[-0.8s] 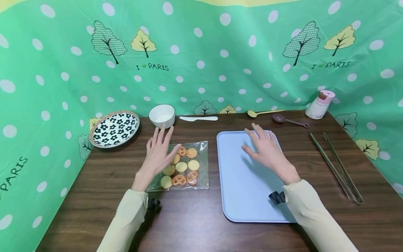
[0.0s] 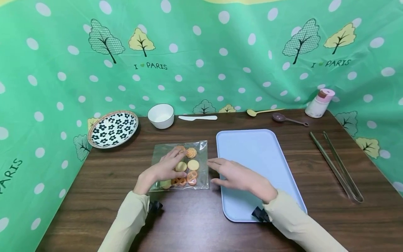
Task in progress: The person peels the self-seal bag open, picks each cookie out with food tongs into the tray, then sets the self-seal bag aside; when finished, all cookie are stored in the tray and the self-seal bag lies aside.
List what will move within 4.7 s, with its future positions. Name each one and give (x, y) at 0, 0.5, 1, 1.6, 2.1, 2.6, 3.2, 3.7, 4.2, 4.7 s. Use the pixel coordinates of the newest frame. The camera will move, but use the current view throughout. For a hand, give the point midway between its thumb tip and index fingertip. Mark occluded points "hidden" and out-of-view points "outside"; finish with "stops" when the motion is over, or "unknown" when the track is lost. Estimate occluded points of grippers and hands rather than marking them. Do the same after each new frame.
right hand: (215, 172) (208, 180) (210, 183) (207, 183) (209, 180) (212, 180) (205, 186) (207, 181) (217, 179) (214, 175)

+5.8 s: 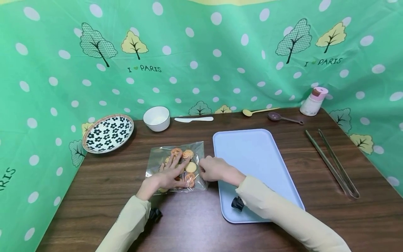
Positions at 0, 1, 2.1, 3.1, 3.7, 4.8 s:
right hand: (211, 175) (209, 169) (214, 162) (208, 157) (212, 153) (208, 149)

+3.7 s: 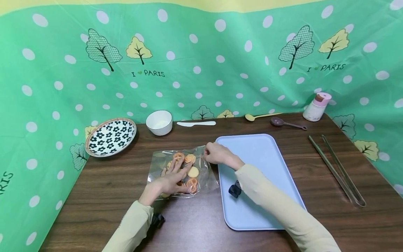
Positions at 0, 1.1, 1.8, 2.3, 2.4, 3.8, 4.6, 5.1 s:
right hand: (214, 157) (211, 153) (218, 152) (221, 152) (223, 152) (315, 144) unknown

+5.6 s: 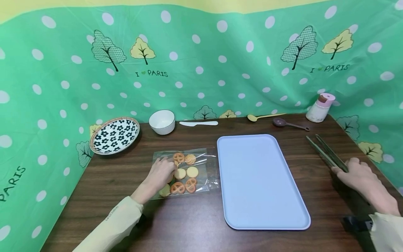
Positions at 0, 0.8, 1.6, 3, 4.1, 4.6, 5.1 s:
metal food tongs: (334, 162) (274, 152) (223, 167) (217, 169) (251, 155) (258, 154) (252, 156)
plain round yellow cookie: (192, 172) (192, 172) (192, 172) (192, 170) (222, 152) (233, 148) (233, 148)
right hand: (352, 169) (293, 159) (242, 171) (234, 171) (269, 160) (277, 158) (269, 161)

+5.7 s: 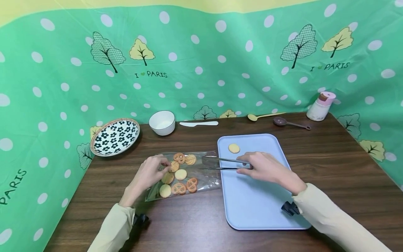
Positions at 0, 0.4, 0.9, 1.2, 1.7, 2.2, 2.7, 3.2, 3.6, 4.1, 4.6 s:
metal food tongs: (226, 164) (216, 162) (211, 161) (211, 161) (225, 163) (260, 154) (276, 154) (278, 154) (252, 168) (223, 169) (215, 173)
orange swirl cookie: (190, 160) (190, 160) (190, 159) (190, 160) (201, 160) (232, 147) (250, 146) stops
right hand: (244, 167) (233, 166) (228, 167) (228, 166) (244, 166) (278, 161) (295, 161) (296, 161) (270, 171) (242, 169) (232, 170)

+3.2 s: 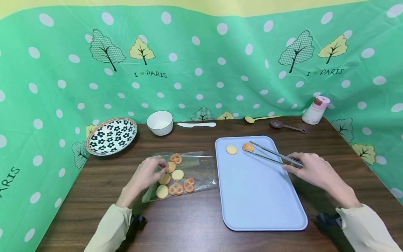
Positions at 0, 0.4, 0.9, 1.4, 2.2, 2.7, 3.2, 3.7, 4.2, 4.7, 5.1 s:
metal food tongs: (275, 155) (250, 169) (222, 170) (214, 174) (211, 174) (212, 173) (215, 172) (236, 165) (261, 165) (264, 166) (261, 166)
pretzel-shaped cookie: (189, 185) (189, 185) (189, 185) (189, 185) (186, 185) (188, 181) (190, 178) (206, 167) (231, 163) stops
right hand: (292, 163) (267, 172) (240, 170) (231, 171) (228, 170) (230, 171) (233, 171) (253, 166) (279, 168) (281, 170) (278, 171)

